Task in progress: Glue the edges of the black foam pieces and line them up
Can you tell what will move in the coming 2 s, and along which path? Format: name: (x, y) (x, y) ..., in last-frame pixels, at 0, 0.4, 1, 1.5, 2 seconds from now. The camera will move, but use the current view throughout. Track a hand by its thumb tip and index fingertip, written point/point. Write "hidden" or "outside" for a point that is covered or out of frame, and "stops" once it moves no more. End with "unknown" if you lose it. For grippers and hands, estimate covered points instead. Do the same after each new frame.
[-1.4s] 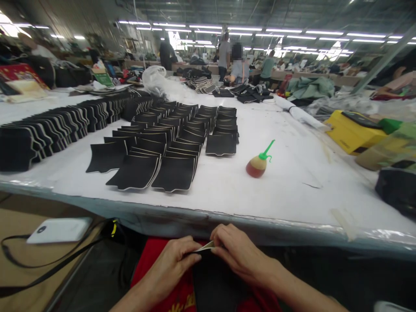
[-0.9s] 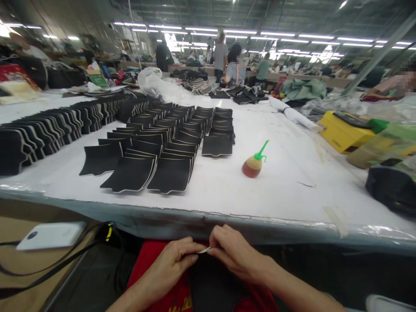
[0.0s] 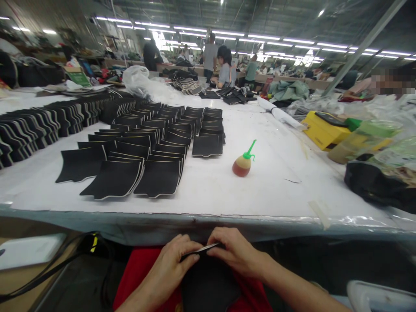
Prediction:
left hand: (199, 255)/(208, 254) (205, 250)/(207, 259) (204, 252)/(203, 265) (207, 249)/(206, 262) (210, 244)/(209, 258)
right hand: (208, 252)/(208, 251) (213, 257)/(209, 251) (209, 255)/(209, 256) (213, 250)/(210, 249) (212, 244)/(215, 251)

